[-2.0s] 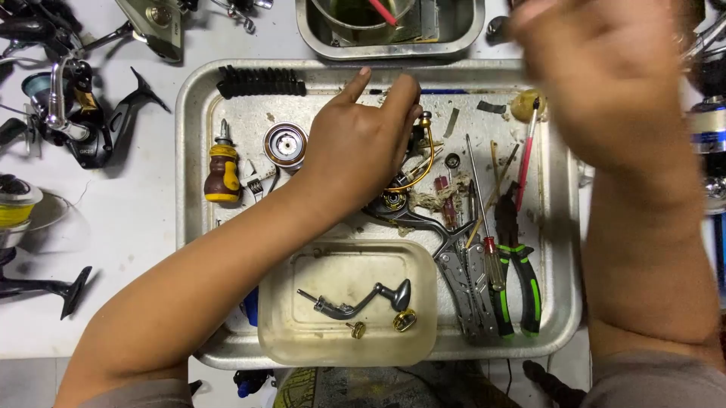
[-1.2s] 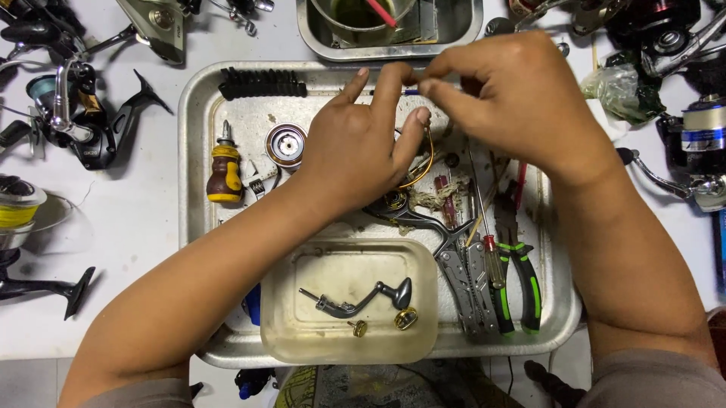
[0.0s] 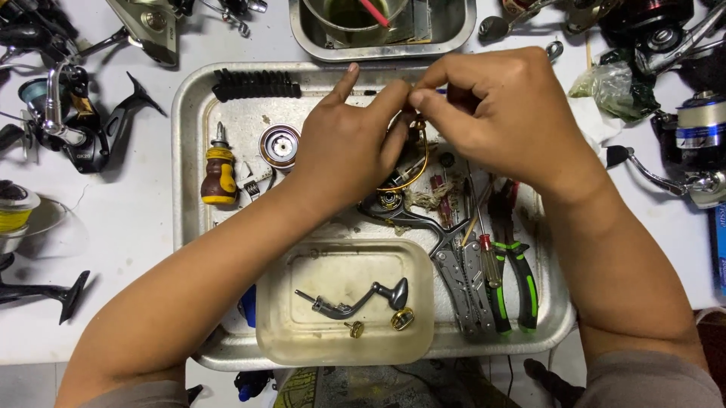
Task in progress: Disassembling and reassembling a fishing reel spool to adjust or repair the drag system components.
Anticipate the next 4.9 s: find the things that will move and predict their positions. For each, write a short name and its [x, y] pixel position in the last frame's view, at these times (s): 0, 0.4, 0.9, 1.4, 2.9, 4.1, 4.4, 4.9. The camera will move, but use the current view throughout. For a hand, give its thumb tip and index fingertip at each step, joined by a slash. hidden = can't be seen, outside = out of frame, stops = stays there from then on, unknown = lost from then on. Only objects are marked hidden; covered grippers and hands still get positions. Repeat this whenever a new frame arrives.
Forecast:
left hand: [400, 118]/[406, 100] [397, 109]/[405, 106] [372, 122]/[403, 110] [370, 127]/[402, 112] [402, 108]/[405, 89] [401, 102]/[400, 98] [397, 104]/[401, 103] [399, 110]/[405, 93]
right hand: [419, 95]/[422, 94] [440, 123]/[441, 124] [450, 80]/[452, 94] [692, 22]/[678, 33] [419, 120]/[412, 107] [440, 114]/[448, 112] [473, 44]/[478, 58] [437, 105]/[433, 78]

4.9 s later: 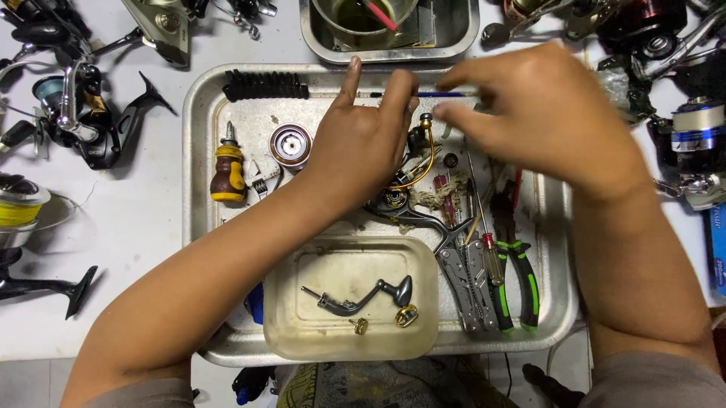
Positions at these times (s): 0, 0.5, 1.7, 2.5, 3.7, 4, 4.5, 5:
left hand: [406, 110]/[412, 94] [423, 119]/[423, 86] [414, 126]/[430, 81] [411, 114]/[417, 89] [412, 115]/[411, 103] [407, 116]/[408, 100] [416, 112]/[409, 105] [214, 16]/[206, 29]
right hand: [443, 105]/[438, 79] [442, 67]/[451, 77] [423, 82]/[429, 89] [424, 106]/[425, 104] [442, 128]/[430, 95] [447, 122]/[429, 93] [494, 65]/[473, 26] [507, 49]/[482, 27]

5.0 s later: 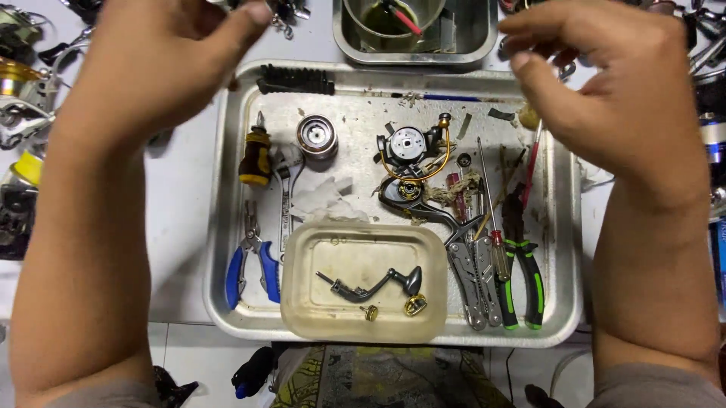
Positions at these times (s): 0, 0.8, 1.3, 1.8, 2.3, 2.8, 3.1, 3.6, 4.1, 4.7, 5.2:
grey reel rotor with gold bail: [408, 146] [408, 146] [408, 146] [406, 143] [435, 90] [404, 88] [403, 80] [391, 91] [394, 109] [400, 71] [445, 45]
reel spool with white line: [316, 135] [318, 140] [276, 96] stops
left hand: [262, 12]/[253, 23] [320, 177]/[332, 112] [268, 118]/[282, 76] [276, 117]/[284, 75] [438, 29]/outside [435, 116]/outside [424, 114]/outside [418, 130]/[403, 3] [388, 83]/[434, 72] [348, 49]/[424, 53] [384, 60]/[401, 57]
right hand: [520, 52]/[499, 32] [443, 145]/[427, 88] [455, 134]/[437, 79] [443, 142]/[420, 128] [463, 94]/[458, 79] [458, 54]/[432, 56] [479, 58]/[458, 37] [462, 105]/[448, 79] [447, 90]/[438, 61] [460, 83]/[445, 76] [488, 37]/[473, 53]

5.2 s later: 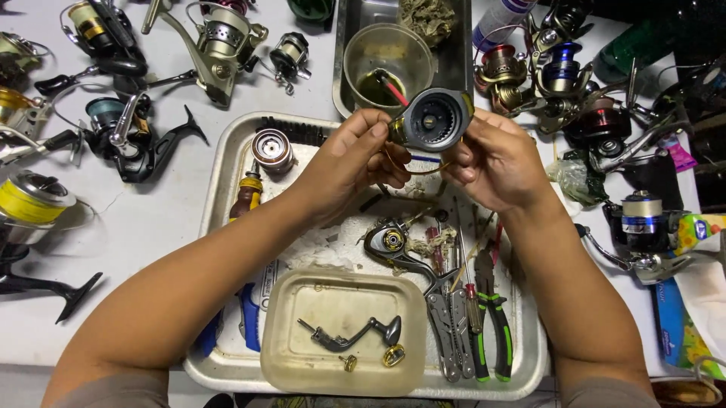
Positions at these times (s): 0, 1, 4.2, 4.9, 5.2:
grey reel rotor with gold bail: [433, 121] [434, 132] [345, 308] stops
reel spool with white line: [272, 150] [272, 150] [271, 150] [399, 69] [458, 48]
left hand: [380, 128]/[394, 126] [380, 130]/[397, 123] [204, 102]/[204, 106] [386, 134]/[384, 2] [471, 94]/outside
right hand: [468, 118]/[456, 129] [473, 118]/[453, 123] [272, 181]/[241, 121] [399, 106]/[430, 35] [464, 103]/outside

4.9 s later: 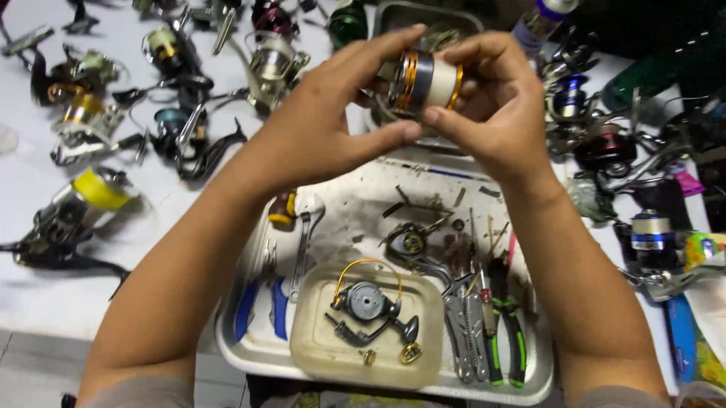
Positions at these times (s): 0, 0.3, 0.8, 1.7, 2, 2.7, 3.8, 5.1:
reel spool with white line: [429, 84] [487, 63] [446, 47] [429, 75] [442, 133] [409, 61] [291, 11] [396, 36]
left hand: [418, 132]/[423, 30] [490, 98]/[504, 23] [436, 87]/[452, 20] [408, 115]/[423, 56] [419, 171]/[443, 119] [407, 96]/[401, 37] outside/[289, 1] [408, 54]/[393, 34]
right hand: [428, 112]/[455, 57] [483, 106]/outside [459, 119]/[456, 109] [443, 130]/[443, 142] [474, 77]/[461, 84] [423, 153]/[416, 149] [490, 130]/[468, 128] [416, 133]/[404, 132]

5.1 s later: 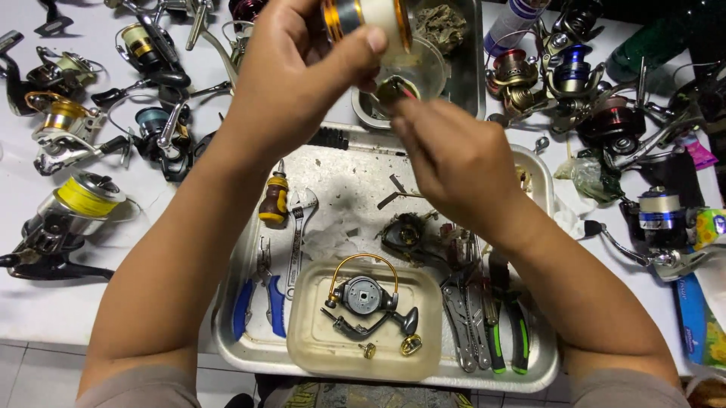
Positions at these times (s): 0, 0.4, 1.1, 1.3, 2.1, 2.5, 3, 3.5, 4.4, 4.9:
reel spool with white line: [365, 19] [411, 136] [412, 143] [379, 97] [410, 143] [401, 136] [400, 131] [367, 99] [393, 129] [392, 117]
left hand: [382, 38]/[366, 17] [408, 171]/[411, 104] [406, 183]/[408, 115] [372, 97]/[360, 77] [404, 156]/[402, 117] [396, 165]/[399, 116] [400, 159]/[395, 108] [339, 88]/[367, 101] [365, 104]/[377, 112] [374, 119]/[387, 96]
right hand: [399, 123]/[387, 122] [450, 87]/[455, 97] [444, 113]/[424, 119] [402, 157]/[396, 160] [433, 121]/[427, 120] [424, 128]/[420, 124] [414, 149]/[421, 143] [413, 152]/[408, 156] [413, 148]/[412, 142] [405, 150]/[402, 139]

